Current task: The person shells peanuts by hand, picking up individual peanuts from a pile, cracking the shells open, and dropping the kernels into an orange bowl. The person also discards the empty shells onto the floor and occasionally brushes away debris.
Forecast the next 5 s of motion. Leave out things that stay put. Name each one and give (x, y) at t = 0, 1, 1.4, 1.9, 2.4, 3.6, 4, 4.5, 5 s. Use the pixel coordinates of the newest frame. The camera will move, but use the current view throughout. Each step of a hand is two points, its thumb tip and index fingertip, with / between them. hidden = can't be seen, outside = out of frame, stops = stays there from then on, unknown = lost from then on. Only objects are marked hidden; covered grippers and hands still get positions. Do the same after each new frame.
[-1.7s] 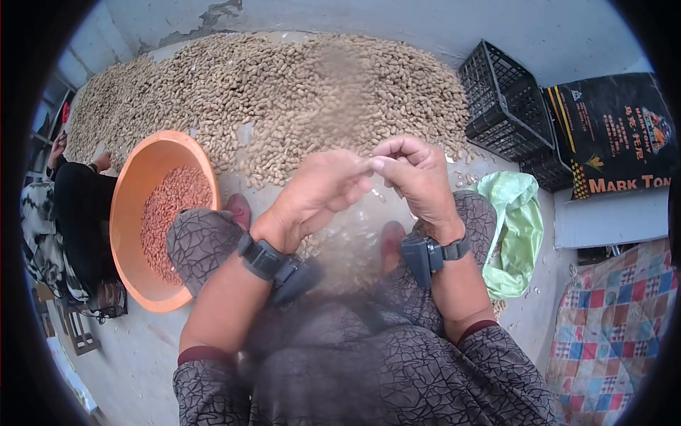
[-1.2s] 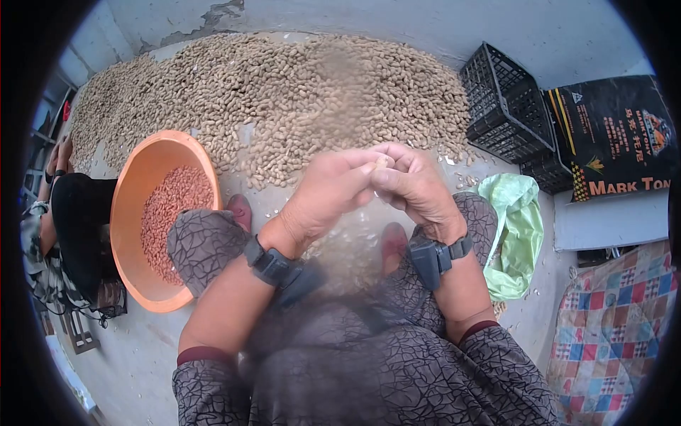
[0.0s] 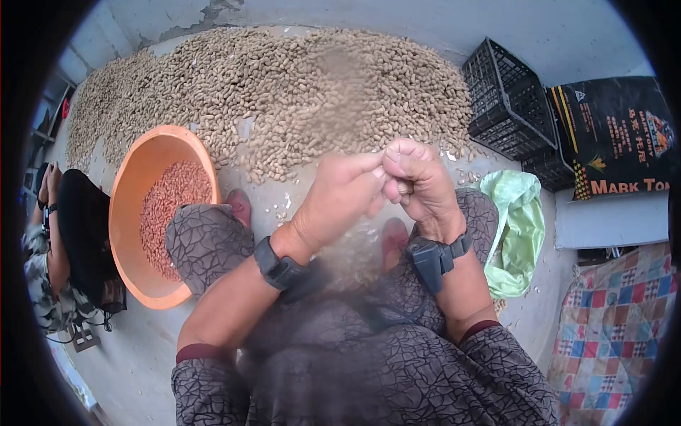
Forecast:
peanut in shell: (383, 159) (376, 146) (369, 154) (363, 162) (379, 158) (371, 165) hidden hidden hidden
left hand: (380, 173)/(395, 187) (369, 146)/(380, 143) (363, 149)/(373, 151) (358, 147)/(367, 162) (372, 158)/(377, 164) (365, 167)/(376, 167) (323, 168)/(335, 163) (247, 133)/(238, 128) (383, 196)/(383, 191)
right hand: (388, 154)/(384, 165) (383, 146)/(378, 157) (375, 155)/(377, 170) (368, 171)/(372, 178) (397, 152)/(393, 159) (380, 164)/(378, 165) (394, 148)/(390, 155) (389, 157)/(390, 171) (387, 151)/(372, 183)

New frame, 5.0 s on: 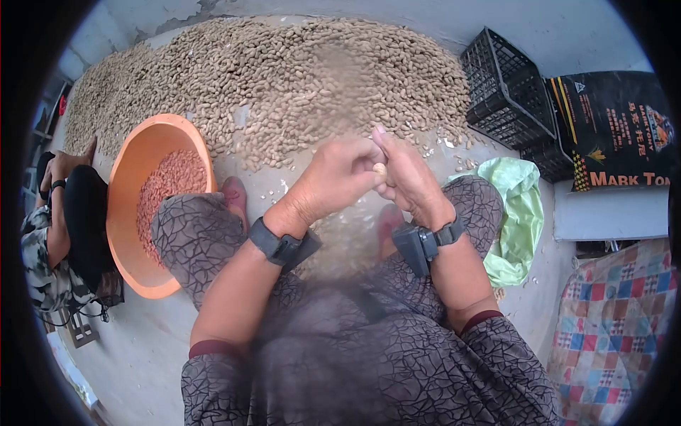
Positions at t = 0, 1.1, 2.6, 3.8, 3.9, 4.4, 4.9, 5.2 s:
peanut in shell: (380, 170) (344, 139) (357, 148) (356, 131) (355, 133) (345, 133) (343, 148) (354, 143)
left hand: (377, 174)/(377, 169) (343, 142)/(356, 138) (372, 167)/(384, 151) (352, 138)/(364, 124) (352, 138)/(367, 128) (340, 128)/(352, 135) (336, 131)/(341, 145) (346, 137)/(357, 136)
right hand: (380, 127)/(365, 160) (368, 149)/(349, 140) (357, 145)/(338, 146) (365, 131)/(359, 141) (362, 129)/(359, 146) (349, 138)/(353, 148) (343, 158)/(354, 158) (363, 140)/(366, 147)

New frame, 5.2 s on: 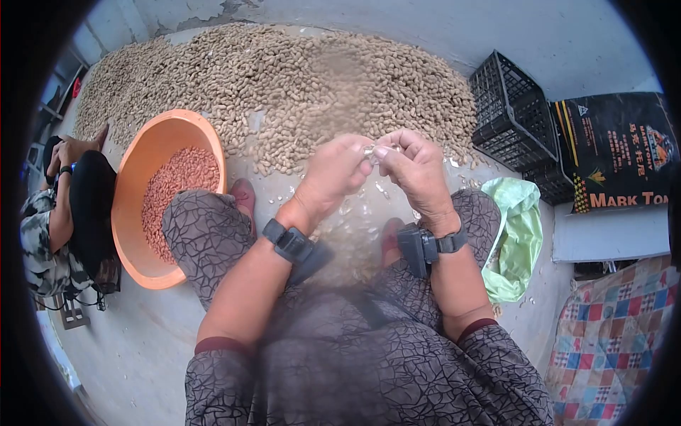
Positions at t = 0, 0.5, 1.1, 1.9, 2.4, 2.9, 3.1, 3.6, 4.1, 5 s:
peanut in shell: hidden hidden (389, 165) (378, 158) (375, 162) (372, 164) (375, 168) (375, 165) (380, 159) hidden
left hand: (363, 145)/(373, 145) (369, 167)/(380, 170) (385, 172)/(390, 172) (377, 164)/(374, 165) (369, 163)/(377, 163) (366, 166)/(374, 167) (371, 171)/(375, 176) (368, 162)/(372, 163) (365, 164)/(378, 162) (313, 115)/(328, 123)
right hand: (380, 148)/(382, 155) (380, 151)/(382, 157) (400, 128)/(377, 159) (386, 159)/(380, 160) (380, 166)/(379, 165) (377, 168)/(376, 169) (379, 171)/(379, 175) (382, 161)/(381, 164) (389, 163)/(383, 161) (393, 147)/(398, 164)

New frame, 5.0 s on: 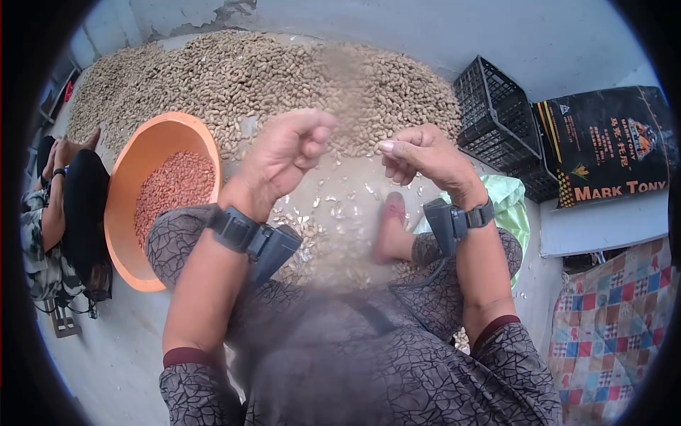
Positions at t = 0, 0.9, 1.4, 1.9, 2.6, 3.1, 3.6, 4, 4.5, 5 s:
handful of unshelled peanuts: hidden (348, 148) (343, 146) (345, 140) (360, 179) (378, 211) (378, 217) (375, 220) (371, 220) (369, 222)
left hand: (319, 113)/(332, 121) (250, 79)/(251, 87) (256, 69)/(260, 79) (275, 85)/(289, 87) (352, 155)/(353, 152) (347, 169)/(355, 171) (360, 193)/(365, 189) (356, 199)/(357, 203) (356, 207)/(355, 212) (352, 207)/(350, 211)
right hand: (389, 142)/(394, 157) (362, 144)/(353, 155) (353, 132)/(342, 135) (347, 123)/(337, 126) (358, 145)/(347, 159) (373, 186)/(368, 191) (370, 194)/(362, 195) (368, 197)/(361, 200) (367, 205)/(363, 205) (364, 204)/(359, 205)

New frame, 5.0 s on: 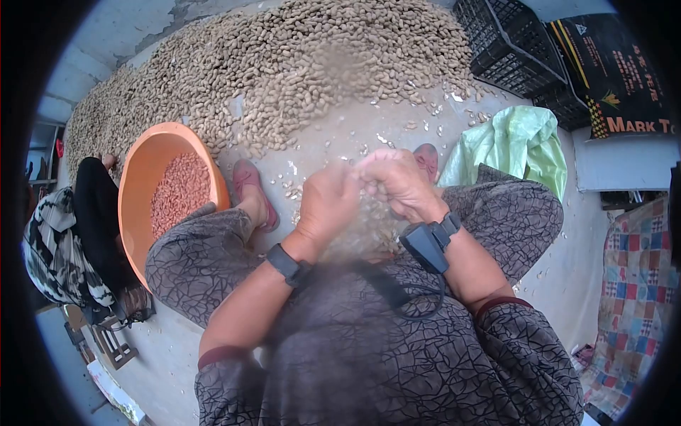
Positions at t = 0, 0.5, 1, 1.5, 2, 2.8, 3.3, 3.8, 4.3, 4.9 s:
handful of unshelled peanuts: (373, 190) (375, 194) (373, 188) (374, 185) (375, 182) (377, 186) (379, 196) (378, 208) (383, 202) (389, 217)
left hand: (350, 174)/(349, 179) (358, 182)/(350, 187) (343, 163)/(349, 169) (341, 162)/(345, 170) (345, 159)/(355, 164) (345, 161)/(349, 162) (358, 176)/(357, 177) (347, 175)/(348, 176) (341, 164)/(345, 177) (373, 190)/(367, 200)
right hand: (362, 170)/(357, 172) (366, 177)/(366, 181) (365, 165)/(361, 168) (355, 169)/(353, 171) (368, 163)/(365, 162) (361, 165)/(359, 166) (367, 177)/(363, 181) (368, 182)/(364, 187) (377, 180)/(375, 185) (385, 199)/(379, 206)

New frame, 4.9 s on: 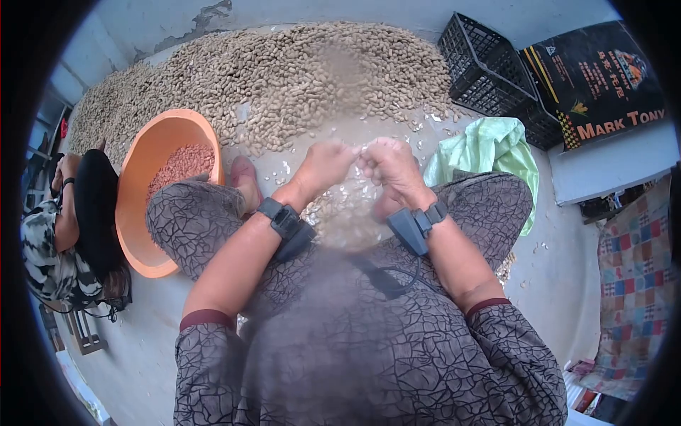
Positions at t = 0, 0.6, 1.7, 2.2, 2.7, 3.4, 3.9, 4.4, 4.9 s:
handful of unshelled peanuts: (370, 166) (374, 149) (373, 152) (371, 154) (371, 147) (367, 150) (368, 154) (369, 154) (371, 146)
left hand: (358, 150)/(353, 161) (358, 136)/(359, 144) (365, 134)/(369, 141) (359, 145)/(362, 147) (350, 130)/(355, 145) (351, 132)/(362, 132) (359, 138)/(376, 132) (353, 141)/(369, 139) (359, 128)/(376, 128)
right hand: (367, 150)/(362, 157) (368, 132)/(364, 139) (366, 127)/(358, 138) (364, 134)/(357, 140) (362, 128)/(360, 132) (353, 128)/(348, 131) (357, 134)/(343, 136) (356, 130)/(345, 138) (359, 126)/(350, 133)

